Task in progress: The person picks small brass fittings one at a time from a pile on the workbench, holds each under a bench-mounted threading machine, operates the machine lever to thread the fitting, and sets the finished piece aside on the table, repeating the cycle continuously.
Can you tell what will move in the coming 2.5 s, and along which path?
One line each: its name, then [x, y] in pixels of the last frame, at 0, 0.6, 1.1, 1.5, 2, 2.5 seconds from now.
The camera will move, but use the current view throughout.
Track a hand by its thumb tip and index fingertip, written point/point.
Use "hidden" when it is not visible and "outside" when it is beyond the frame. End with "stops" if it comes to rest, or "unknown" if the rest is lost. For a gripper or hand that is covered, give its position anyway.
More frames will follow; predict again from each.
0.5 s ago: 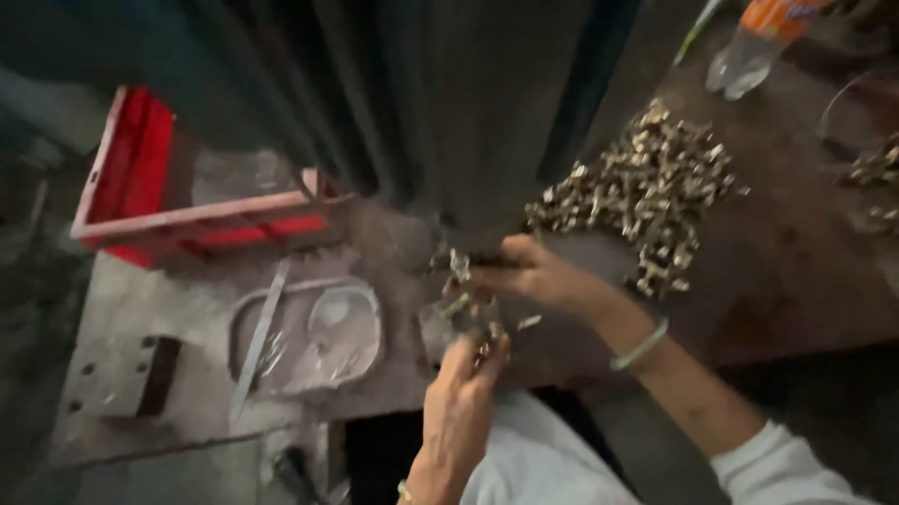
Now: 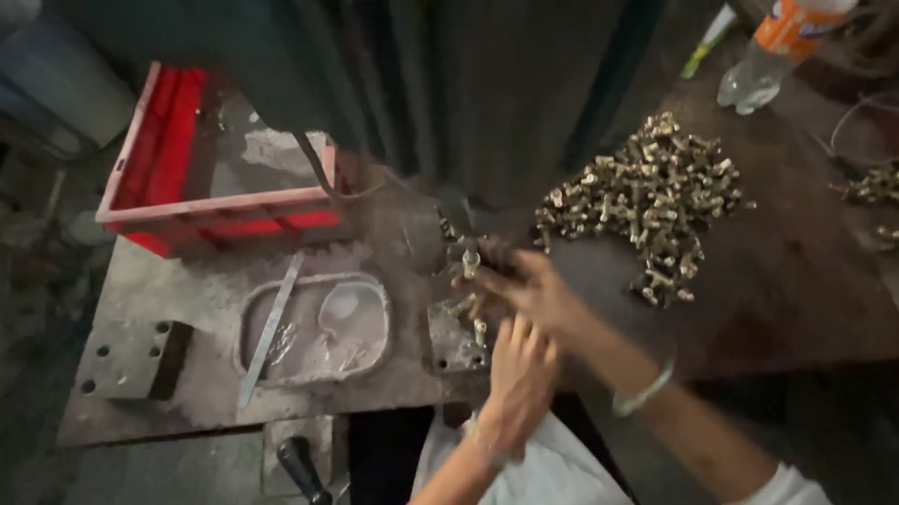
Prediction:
small brass fitting: [433, 343] [376, 343] [423, 386] [468, 375] [464, 307] hidden
left hand: [549, 354]/[548, 340] [368, 349]/[371, 338] [443, 377]/[439, 366] [482, 366]/[473, 363] [477, 345]/[476, 312] [475, 315]/[473, 291]

